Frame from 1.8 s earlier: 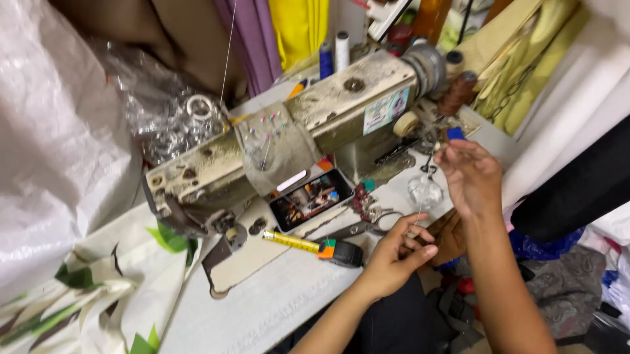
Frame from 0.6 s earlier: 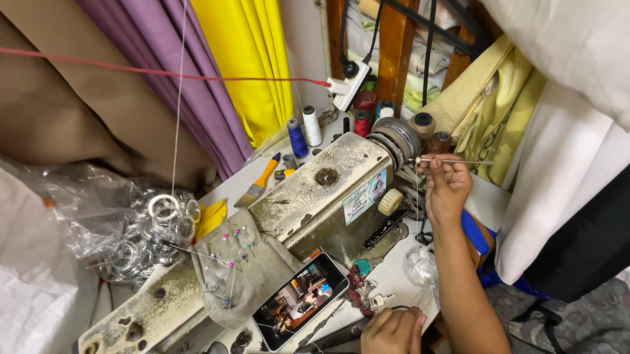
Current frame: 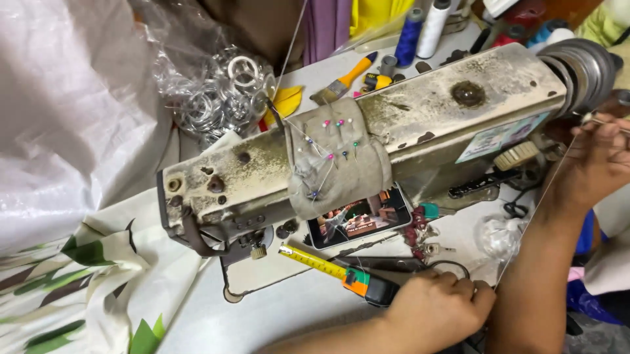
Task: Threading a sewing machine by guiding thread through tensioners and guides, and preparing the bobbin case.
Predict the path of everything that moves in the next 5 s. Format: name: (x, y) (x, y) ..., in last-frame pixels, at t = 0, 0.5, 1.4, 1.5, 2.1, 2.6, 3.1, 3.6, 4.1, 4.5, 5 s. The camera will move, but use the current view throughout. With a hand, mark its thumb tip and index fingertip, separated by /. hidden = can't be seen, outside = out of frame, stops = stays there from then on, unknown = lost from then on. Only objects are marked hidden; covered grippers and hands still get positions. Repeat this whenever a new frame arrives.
thin metal rod: (610, 125) outside stops
white thread strand: (537, 206) (530, 205) (529, 229) (529, 229) (529, 228) (529, 228) (532, 235) (532, 234) (529, 234) stops
left hand: (469, 296)/(470, 305) (482, 297)/(460, 298) (472, 304)/(465, 318) (471, 306)/(466, 317) (471, 305)/(468, 315) (461, 315)/(462, 331) (465, 327)/(464, 337) (463, 326)/(462, 336) (460, 325)/(460, 332) (463, 323)/(460, 330) (465, 322)/(457, 333)
right hand: (614, 125)/(614, 123) (605, 131)/(612, 133) stops

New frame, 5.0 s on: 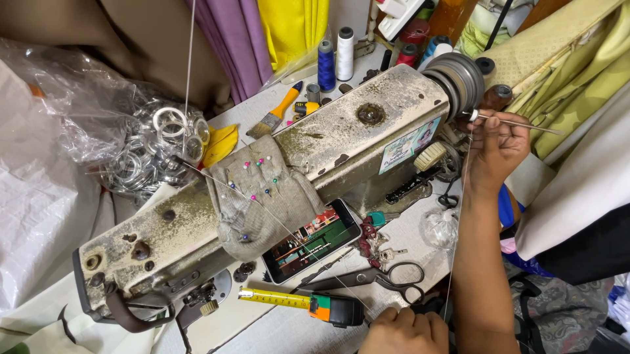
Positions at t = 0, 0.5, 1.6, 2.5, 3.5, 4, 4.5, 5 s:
left hand: (426, 314)/(422, 326) (426, 315)/(423, 324) (427, 315)/(421, 326) (407, 320)/(408, 325) (406, 323)/(407, 328) (406, 323)/(406, 329) stops

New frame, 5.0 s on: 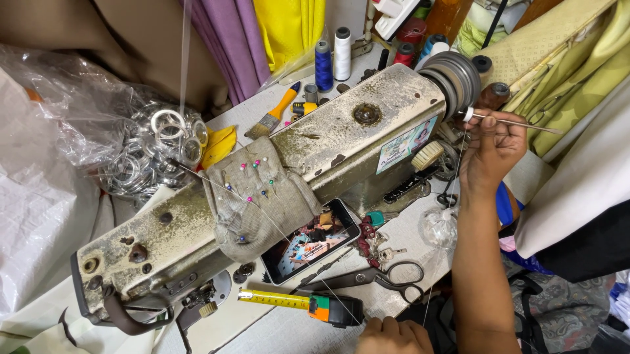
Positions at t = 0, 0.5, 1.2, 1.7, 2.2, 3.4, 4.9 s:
metal bobbin with white thread: (469, 114) (468, 115) (467, 114) (467, 115) (467, 114) outside outside
thin metal rod: (510, 122) (509, 123) (508, 122) (509, 123) (509, 122) (409, 343) outside
white thread strand: (446, 221) (446, 222) (444, 222) (444, 223) (443, 222) hidden outside
left hand: (402, 325)/(402, 331) (403, 326)/(404, 334) (400, 326)/(401, 332) (399, 328)/(400, 334) (399, 327)/(401, 334) outside outside
right hand: (488, 117)/(493, 118) (488, 117)/(493, 118) (487, 117)/(492, 118) (487, 117)/(492, 118) (487, 118)/(491, 118) outside/(395, 347) outside

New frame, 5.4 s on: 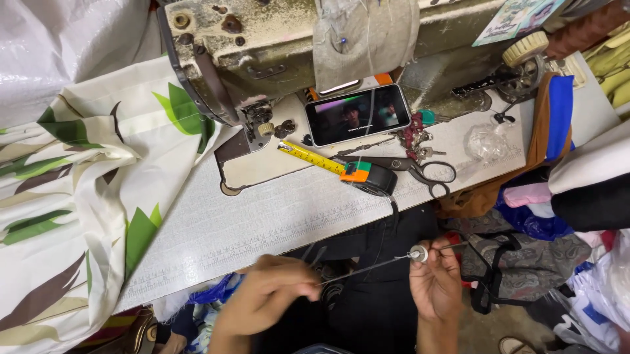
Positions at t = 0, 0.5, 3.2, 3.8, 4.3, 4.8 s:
metal bobbin with white thread: (418, 254) (432, 247) (413, 251) (329, 277) (317, 274) (333, 256)
thin metal rod: (445, 247) (459, 245) (453, 250) (459, 249) hidden hidden
white thread strand: (362, 270) (248, 276) (294, 264) (254, 286) (247, 281) (251, 286)
left hand: (305, 284)/(310, 300) outside/(16, 332) (93, 276)/(68, 281) (332, 281)/(338, 272) (332, 276)/(327, 264) (344, 263)/(337, 255)
right hand: (430, 254)/(434, 248) (445, 249)/(450, 243) (427, 254)/(437, 249) (422, 247)/(430, 245) (452, 134)/(439, 121) (334, 290)/(337, 236)

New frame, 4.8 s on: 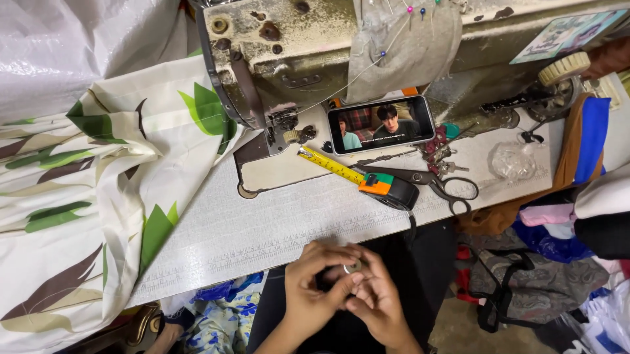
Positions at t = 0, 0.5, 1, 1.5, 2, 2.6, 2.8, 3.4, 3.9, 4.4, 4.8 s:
metal bobbin with white thread: (351, 266) (345, 263) (360, 276) (369, 288) (362, 269) (376, 296) (378, 286) (365, 272) (375, 309) (369, 288) (378, 307)
white thread strand: (265, 290) (268, 295) (278, 295) (283, 294) (283, 292) (283, 290) (287, 282) (285, 289) (287, 293) (286, 306) (295, 287)
left hand: (363, 275)/(356, 266) (352, 272)/(341, 262) (363, 284)/(350, 277) (370, 298)/(363, 287) (366, 281)/(354, 271) (376, 308)/(373, 294) (378, 298)/(376, 279) (370, 282)/(351, 241) (377, 320)/(351, 256) (371, 300)/(347, 238) (379, 318)/(356, 252)
right hand: (349, 301)/(353, 245) (353, 280)/(346, 279) (362, 305)/(353, 300) (390, 271)/(393, 264) (348, 297)/(345, 294) (396, 284)/(393, 283) (391, 272)/(391, 266) (359, 290)/(359, 294) (389, 281)/(384, 275) (372, 327)/(366, 326) (389, 278)/(380, 277)

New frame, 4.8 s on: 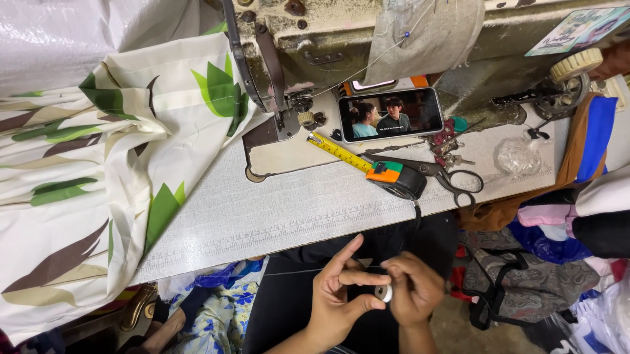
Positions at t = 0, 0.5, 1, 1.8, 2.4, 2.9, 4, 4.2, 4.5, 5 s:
metal bobbin with white thread: (384, 292) (377, 274) (373, 274) (377, 277) (371, 268) (380, 272) (384, 276) (372, 264) (393, 300) (385, 277)
white thread strand: (300, 271) (293, 277) (291, 269) (360, 281) (380, 278) (361, 277) (370, 253) (383, 262) (402, 283) (382, 299)
left hand: (385, 303)/(363, 239) (381, 283)/(358, 228) (375, 284)/(354, 228) (378, 286)/(355, 230) (378, 277)/(337, 219) (380, 283)/(345, 223) (385, 283)/(366, 241) (376, 273)/(356, 233) (396, 311)/(388, 280) (388, 284)/(376, 254)
right hand: (394, 266)/(385, 265) (388, 305)/(383, 297) (359, 286)/(348, 284) (367, 282)/(358, 278) (398, 270)/(389, 272) (376, 265)/(368, 265) (371, 284)/(361, 279) (378, 300)/(371, 296) (410, 270)/(405, 266) (383, 297)/(377, 307)

